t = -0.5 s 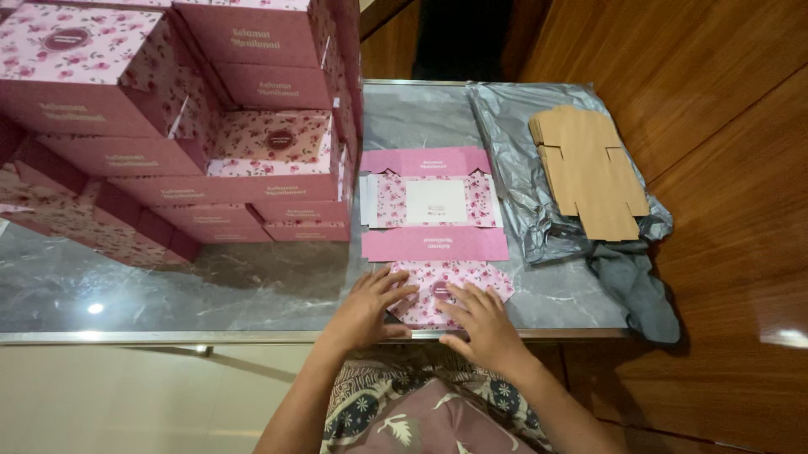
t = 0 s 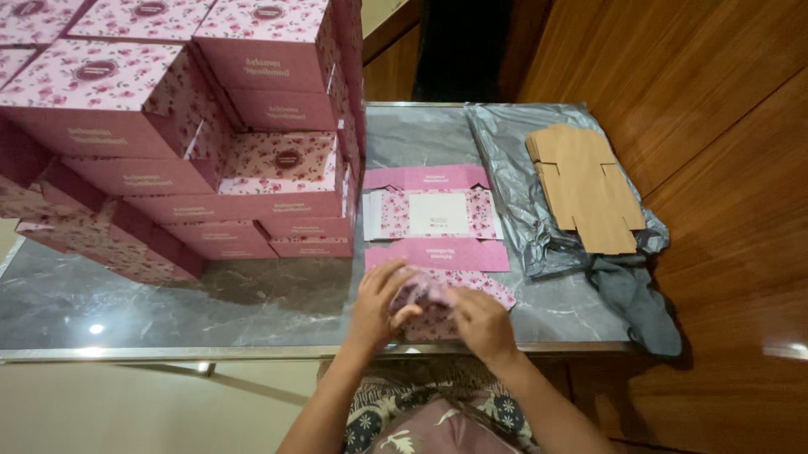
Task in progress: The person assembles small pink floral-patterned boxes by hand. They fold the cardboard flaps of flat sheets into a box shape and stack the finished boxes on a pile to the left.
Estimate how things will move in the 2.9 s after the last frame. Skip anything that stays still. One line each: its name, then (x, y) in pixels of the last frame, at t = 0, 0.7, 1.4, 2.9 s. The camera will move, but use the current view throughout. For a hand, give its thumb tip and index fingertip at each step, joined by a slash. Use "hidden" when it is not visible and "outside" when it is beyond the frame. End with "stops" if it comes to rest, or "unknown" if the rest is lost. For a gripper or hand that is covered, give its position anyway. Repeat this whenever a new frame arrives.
pink floral cardboard box sheet: (436, 248) (442, 230) (439, 230) (434, 242)
left hand: (425, 310)/(415, 273) (445, 330)/(446, 301) (429, 319)/(433, 304) (422, 310)/(384, 263)
right hand: (455, 301)/(449, 286) (486, 314)/(485, 299) (435, 363)/(442, 313) (482, 311)/(498, 285)

